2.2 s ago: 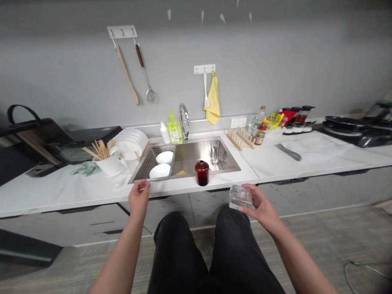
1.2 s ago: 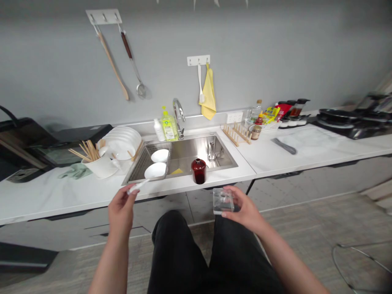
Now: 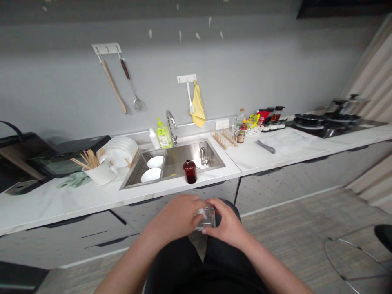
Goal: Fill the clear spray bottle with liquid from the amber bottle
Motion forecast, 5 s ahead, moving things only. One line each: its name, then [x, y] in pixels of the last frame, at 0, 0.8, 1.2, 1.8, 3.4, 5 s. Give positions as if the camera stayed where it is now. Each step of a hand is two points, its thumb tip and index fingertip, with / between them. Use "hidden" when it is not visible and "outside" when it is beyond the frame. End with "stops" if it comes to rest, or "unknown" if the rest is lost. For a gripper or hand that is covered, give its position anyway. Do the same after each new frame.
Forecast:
clear square spray bottle: [207, 217] [208, 217] [208, 214] [208, 219] hidden [239, 155]
white spray pump head: [201, 212] [201, 213] [202, 210] [202, 213] hidden [244, 150]
left hand: [200, 213]/[206, 212] [199, 216]/[213, 200] [204, 216]/[209, 203] [203, 216]/[206, 213] [164, 173]/[161, 170] [125, 170]/[115, 170]

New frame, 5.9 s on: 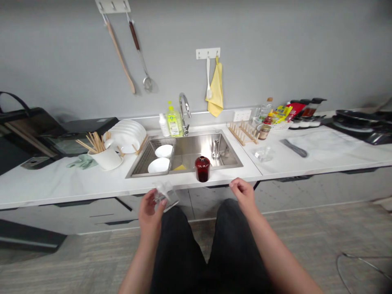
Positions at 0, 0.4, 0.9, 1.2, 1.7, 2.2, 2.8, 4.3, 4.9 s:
clear square spray bottle: [167, 198] [216, 216] [207, 232] [205, 229] [208, 229] [209, 225] [209, 228] [205, 230] [207, 227]
white spray pump head: [162, 189] [209, 200] [200, 213] [196, 216] [200, 215] [202, 209] [201, 212] [190, 206] [190, 208]
left hand: [165, 199]/[155, 191] [212, 220]/[204, 201] [208, 220]/[206, 214] [204, 223]/[192, 202] [203, 220]/[195, 194] [204, 216]/[191, 192] [203, 224]/[194, 192] [191, 212]/[188, 198] [194, 212]/[188, 200]
right hand: [229, 182]/[230, 188] [212, 231]/[209, 197] [202, 242]/[202, 210] [197, 239]/[200, 210] [200, 241]/[203, 209] [201, 237]/[205, 208] [201, 241]/[203, 211] [202, 242]/[204, 214] [203, 239]/[205, 213]

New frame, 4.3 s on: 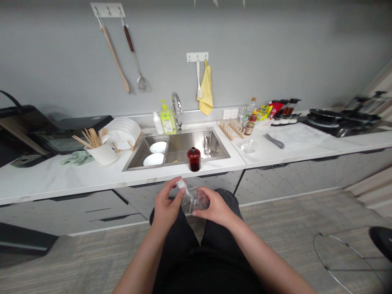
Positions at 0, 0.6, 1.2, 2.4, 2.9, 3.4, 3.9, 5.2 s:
clear square spray bottle: [195, 201] [196, 200] [198, 194] [220, 148] [217, 148] [217, 149] [215, 149] [193, 139]
white spray pump head: [182, 185] [183, 186] [164, 181] [122, 156] [121, 157] hidden hidden hidden
amber bottle: [194, 159] [194, 159] [194, 159] [194, 159] [194, 159] [194, 159] [184, 150] [180, 137]
left hand: [183, 189]/[180, 179] [185, 188]/[181, 181] [165, 181]/[156, 178] [124, 160]/[121, 161] [124, 159]/[120, 161] [197, 164]/[186, 149] [190, 154]/[183, 144] [181, 143]/[181, 131]
right hand: [193, 215]/[194, 193] [194, 213]/[196, 193] [198, 205]/[198, 186] [215, 151]/[222, 146] [213, 152]/[220, 148] [213, 152]/[219, 147] [211, 153]/[217, 148] [191, 144]/[192, 138]

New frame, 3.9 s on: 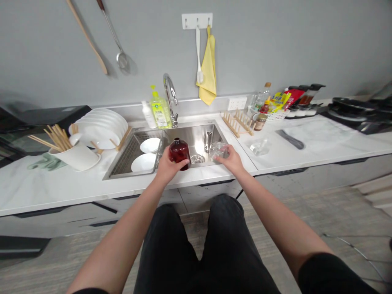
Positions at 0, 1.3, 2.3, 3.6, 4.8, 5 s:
clear square spray bottle: [219, 152] [191, 137] stops
amber bottle: [179, 154] [175, 134] stops
left hand: [188, 161]/[178, 147] [177, 141]/[176, 127] [174, 139]/[177, 128] [172, 137]/[177, 125] stops
right hand: [214, 157]/[221, 150] [189, 143]/[191, 135] [189, 145]/[191, 137] stops

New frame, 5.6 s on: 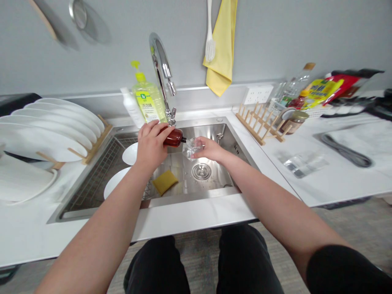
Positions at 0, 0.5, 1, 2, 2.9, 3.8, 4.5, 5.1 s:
amber bottle: [170, 136] [170, 137] [170, 137] [170, 135] [170, 133] [170, 131] [172, 126] [178, 123]
left hand: [165, 143]/[175, 127] [165, 143]/[176, 127] [165, 143]/[176, 126] [164, 139]/[174, 127] [163, 139]/[177, 126] [162, 138]/[179, 122] [162, 131]/[181, 120] [164, 123]/[182, 115]

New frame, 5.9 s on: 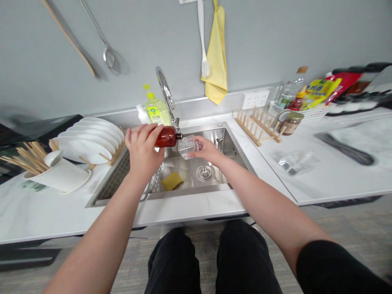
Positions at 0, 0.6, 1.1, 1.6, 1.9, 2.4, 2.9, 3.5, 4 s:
clear square spray bottle: [188, 147] [191, 148] [224, 169] [234, 198] [230, 197] [229, 196] [229, 196] [229, 197] [240, 274]
white spray pump head: hidden hidden hidden hidden hidden hidden [67, 204] [82, 195] outside
amber bottle: [165, 136] [155, 185] [153, 188] [161, 203] [164, 204] stops
left hand: [163, 147]/[164, 128] [161, 190]/[153, 176] [160, 193]/[156, 175] [164, 216]/[165, 183] [169, 221]/[167, 183] [149, 226]/[153, 183] [78, 200]/[76, 194] [85, 196]/[80, 196] outside/[63, 293]
right hand: [185, 156]/[189, 143] [189, 158]/[192, 144] [219, 181]/[223, 160] [232, 217]/[236, 188] [229, 215]/[229, 186] [229, 213]/[229, 178] [229, 214]/[231, 176] [227, 213]/[229, 183] outside/[244, 250]

